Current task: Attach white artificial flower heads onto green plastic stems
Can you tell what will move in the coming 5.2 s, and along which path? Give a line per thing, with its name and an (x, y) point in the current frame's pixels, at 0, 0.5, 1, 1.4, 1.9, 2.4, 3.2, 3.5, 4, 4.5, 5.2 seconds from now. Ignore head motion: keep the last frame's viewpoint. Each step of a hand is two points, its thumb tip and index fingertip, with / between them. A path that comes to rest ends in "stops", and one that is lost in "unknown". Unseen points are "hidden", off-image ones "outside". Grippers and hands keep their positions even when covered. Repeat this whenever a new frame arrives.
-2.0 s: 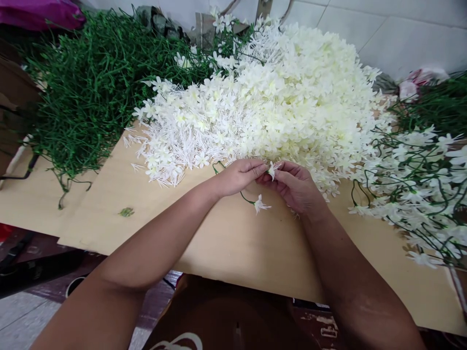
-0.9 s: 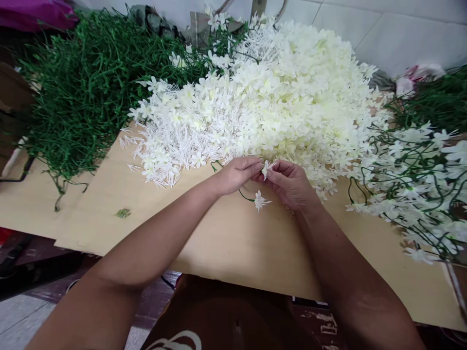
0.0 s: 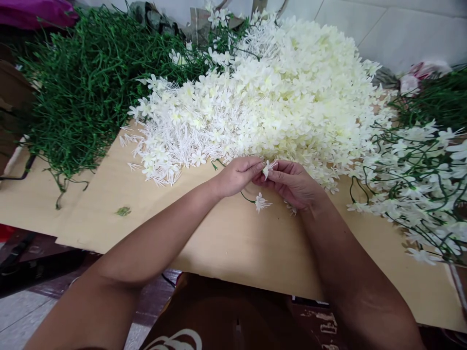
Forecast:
green plastic stem: (242, 192) (243, 192) (243, 195) (239, 188) (240, 188) (240, 189) (254, 150) (254, 152) (236, 188) (231, 190) (235, 193)
white flower head: (268, 169) (267, 170) (266, 172) (268, 167) (267, 167) (270, 167) (290, 158) (289, 160) (271, 165) (267, 168) (268, 170)
left hand: (275, 163)/(259, 181) (274, 165)/(257, 180) (269, 167)/(255, 179) (273, 161)/(256, 179) (270, 165)/(259, 178) (270, 163)/(258, 178) (253, 146)/(249, 151) (252, 147)/(244, 149) (261, 166)/(260, 172) (257, 165)/(258, 172) (272, 164)/(259, 180)
right hand: (267, 173)/(270, 174) (264, 173)/(271, 175) (260, 174)/(271, 177) (266, 170)/(272, 173) (266, 168)/(271, 173) (268, 170)/(272, 170) (286, 165)/(292, 160) (287, 167)/(292, 161) (271, 169)/(274, 168) (268, 170)/(268, 169) (264, 172)/(270, 170)

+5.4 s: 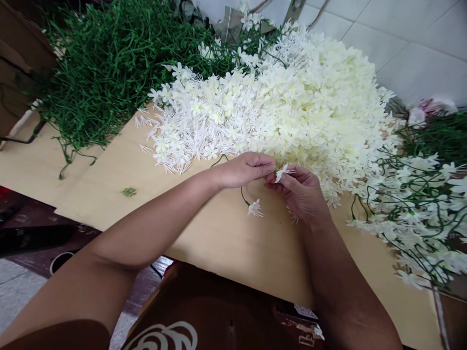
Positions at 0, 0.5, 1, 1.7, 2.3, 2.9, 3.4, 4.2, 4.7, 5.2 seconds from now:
green plastic stem: (242, 190) (241, 190) (243, 191) (244, 190) (243, 191) (242, 195) (263, 186) (229, 191) stops
white flower head: (282, 173) (279, 173) (278, 175) (278, 170) (279, 173) (277, 174) (306, 169) hidden hidden hidden
left hand: (284, 169)/(271, 182) (284, 172)/(270, 184) (277, 169)/(267, 182) (277, 166)/(267, 180) (283, 170)/(268, 183) (276, 174)/(265, 184) (282, 165)/(275, 179) (251, 124)/(251, 143) (247, 129)/(248, 142) (235, 128)/(245, 130)
right hand: (279, 175)/(283, 174) (276, 175)/(280, 176) (272, 176)/(279, 181) (275, 172)/(277, 177) (277, 176)/(278, 177) (270, 177)/(279, 182) (305, 168)/(309, 177) (246, 178)/(242, 175) (250, 180)/(247, 178) (252, 166)/(247, 164)

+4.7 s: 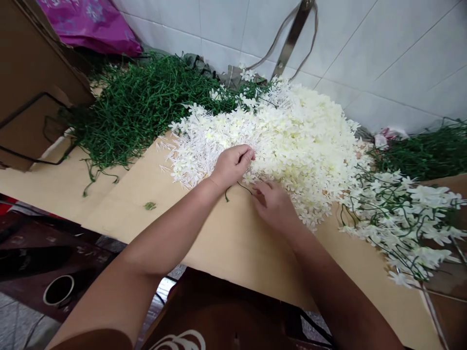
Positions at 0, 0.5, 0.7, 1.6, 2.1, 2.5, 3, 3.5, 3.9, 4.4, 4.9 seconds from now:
left hand: (251, 152)/(252, 162) (241, 151)/(249, 152) (236, 148)/(244, 148) (251, 154)/(254, 153) (239, 154)/(247, 142) (244, 150)/(250, 150) (233, 153)/(236, 153) (267, 178)/(265, 179) (268, 179)/(263, 180) (270, 181)/(264, 183) (268, 183)/(266, 186)
right hand: (254, 194)/(251, 192) (256, 181)/(252, 179) (244, 162)/(241, 154) (260, 159)/(260, 159) (266, 152)/(271, 156) (276, 154)/(282, 164) (278, 184)/(280, 184) (275, 184)/(279, 188) (276, 183)/(278, 185) (274, 184)/(276, 186) (274, 185)/(278, 188)

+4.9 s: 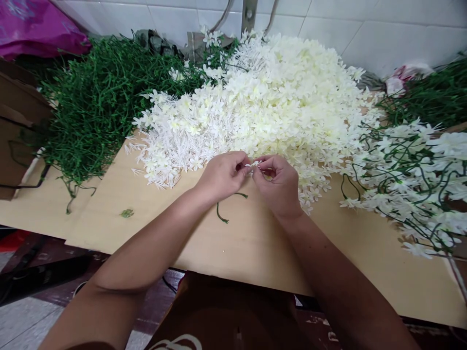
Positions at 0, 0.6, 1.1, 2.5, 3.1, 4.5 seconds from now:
green plastic stem: (218, 203) (218, 203) (218, 203) (223, 191) (228, 191) (229, 191)
white flower head: (253, 164) (253, 167) (255, 165) (260, 176) stops
left hand: (248, 168)/(247, 171) (246, 165)/(249, 166) (250, 166)/(249, 168) (254, 180)/(253, 180) (261, 179)/(252, 177) (258, 175)/(255, 176)

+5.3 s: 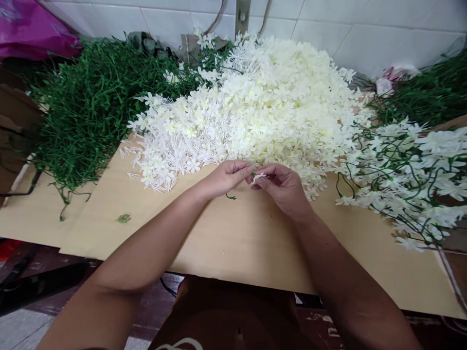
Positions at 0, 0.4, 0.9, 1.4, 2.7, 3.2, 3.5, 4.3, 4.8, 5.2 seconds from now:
white flower head: (258, 179) (257, 176) (256, 179) (254, 180) (256, 195) stops
left hand: (263, 170)/(248, 183) (267, 168)/(248, 181) (269, 172)/(245, 183) (269, 174)/(247, 188) (225, 143)/(224, 157) (231, 153)/(231, 164) (236, 155)/(244, 150) (246, 159)/(246, 157) (228, 148)/(227, 146) (250, 162)/(249, 162)
right hand: (254, 180)/(259, 178) (253, 177)/(260, 177) (252, 180)/(261, 179) (248, 184)/(258, 182) (263, 153)/(256, 151) (269, 135)/(267, 136) (272, 139)/(271, 142) (255, 156)/(253, 145) (261, 154)/(262, 144) (255, 157)/(261, 152)

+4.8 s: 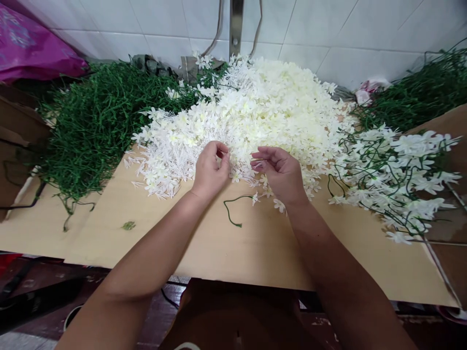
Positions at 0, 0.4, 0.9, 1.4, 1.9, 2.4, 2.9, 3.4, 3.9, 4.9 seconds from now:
green plastic stem: (226, 201) (226, 201) (226, 201) (226, 201) (226, 201) (226, 201) (226, 201) (226, 201) (246, 204) (240, 182)
white flower head: hidden hidden hidden hidden hidden (251, 164) (251, 165) (260, 163) (260, 163) (252, 165)
left hand: (227, 155)/(226, 153) (248, 167)/(247, 167) (251, 167)/(243, 164) (245, 167)/(246, 164) (245, 168)/(248, 166) (246, 165)/(246, 164) (251, 167)/(248, 165) (241, 208)/(242, 207) (236, 205)/(239, 212) (255, 168)/(244, 173)
right hand: (257, 160)/(258, 151) (253, 162)/(257, 158) (254, 165)/(251, 162) (261, 162)/(258, 167) (264, 162)/(264, 162) (255, 167)/(255, 168) (253, 167)/(253, 171) (261, 162)/(265, 163) (258, 162)/(264, 160) (253, 168)/(258, 167)

